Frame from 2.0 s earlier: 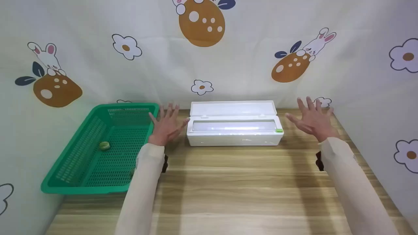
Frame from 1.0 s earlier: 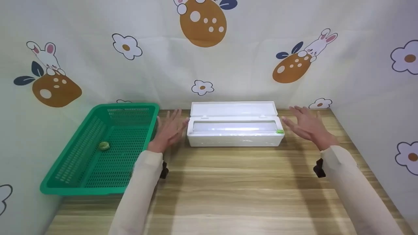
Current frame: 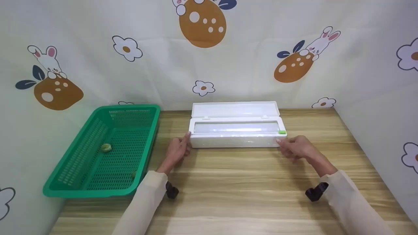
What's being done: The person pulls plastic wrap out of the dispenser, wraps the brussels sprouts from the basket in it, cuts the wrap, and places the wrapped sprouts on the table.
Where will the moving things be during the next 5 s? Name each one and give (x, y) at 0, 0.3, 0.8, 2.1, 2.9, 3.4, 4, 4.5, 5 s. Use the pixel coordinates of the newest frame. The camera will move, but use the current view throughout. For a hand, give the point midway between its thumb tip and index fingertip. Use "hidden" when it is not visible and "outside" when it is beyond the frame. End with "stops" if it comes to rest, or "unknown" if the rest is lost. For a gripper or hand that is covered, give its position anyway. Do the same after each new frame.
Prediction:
clear plastic wrap sheet: (238, 140) (238, 140) (236, 140) (239, 135) (239, 124) (239, 116) (238, 112) (240, 104) (242, 99)
left hand: (188, 141) (195, 146) (200, 147) (201, 142) (195, 120) (193, 111) (190, 103) (193, 82) (192, 66)
right hand: (275, 146) (271, 146) (267, 145) (274, 135) (276, 115) (277, 106) (279, 94) (288, 84) (294, 69)

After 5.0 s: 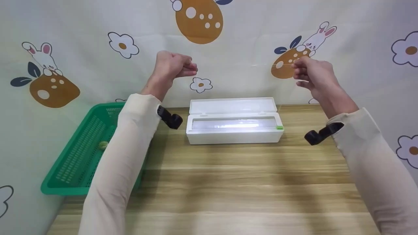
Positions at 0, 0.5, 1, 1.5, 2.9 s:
clear plastic wrap sheet: (239, 95) (239, 92) (239, 89) (240, 86) (241, 84)
left hand: (189, 62) (186, 59) (184, 52) (182, 45) (179, 35)
right hand: (290, 65) (293, 60) (297, 54) (302, 48) (309, 43)

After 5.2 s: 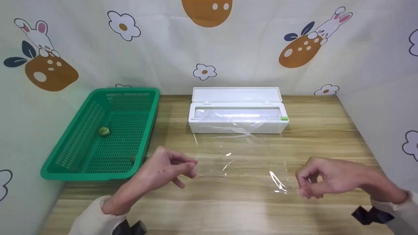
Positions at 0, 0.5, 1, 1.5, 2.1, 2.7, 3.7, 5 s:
clear plastic wrap sheet: (242, 154) (241, 168) stops
left hand: (193, 167) (196, 198) (194, 209) (189, 184) (193, 182) (194, 170) (195, 157) (177, 139)
right hand: (306, 195) (290, 222) (292, 225) (289, 193) (280, 189) (278, 175) (277, 163) (270, 151)

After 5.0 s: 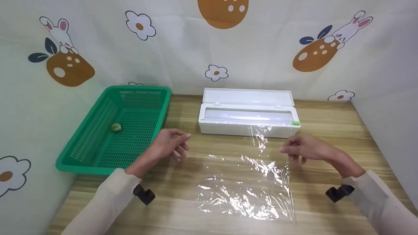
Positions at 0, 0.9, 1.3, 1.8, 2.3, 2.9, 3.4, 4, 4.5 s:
green brussels sprout: (116, 127) (116, 127) (116, 127) (117, 127) (120, 121) (125, 114) (156, 108) (208, 128) (230, 140)
left hand: (187, 138) (129, 110) (119, 114) (117, 130) (115, 136) (127, 118) (157, 112) (208, 132) (229, 142)
right hand: (280, 155) (270, 148) (269, 154) (276, 154) (282, 151) (279, 155) (281, 157) (282, 160) (284, 160)

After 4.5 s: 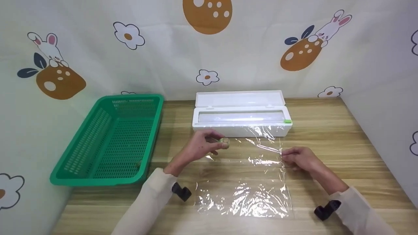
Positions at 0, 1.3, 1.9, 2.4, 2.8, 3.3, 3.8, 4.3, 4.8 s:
green brussels sprout: (224, 142) (241, 164) (239, 167) (241, 180) (241, 194) (242, 199) (242, 199) (243, 199) (241, 196)
left hand: (224, 145) (239, 162) (235, 165) (239, 182) (239, 196) (239, 201) (238, 201) (237, 202) (236, 198)
right hand: (279, 158) (279, 159) (280, 162) (281, 157) (279, 159) (266, 169) (242, 205) (241, 203) (240, 200)

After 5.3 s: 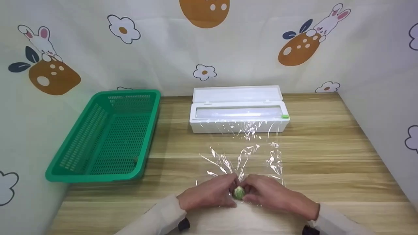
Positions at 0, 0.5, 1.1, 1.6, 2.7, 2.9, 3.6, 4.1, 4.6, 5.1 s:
green brussels sprout: (239, 193) (240, 189) (239, 188) (238, 183) (235, 176) (236, 176) (237, 175) stops
clear plastic wrap sheet: (240, 163) (240, 160) (239, 157) (239, 157) (238, 155) (238, 153) (238, 154) (238, 153) (238, 150) (238, 148)
left hand: (235, 199) (234, 196) (232, 191) (231, 182) (211, 174) (209, 169) (208, 167) (209, 165) (227, 173) (232, 176)
right hand: (239, 196) (235, 194) (236, 191) (236, 178) (232, 180) (236, 178) (259, 182) (268, 164) (242, 172) (234, 177)

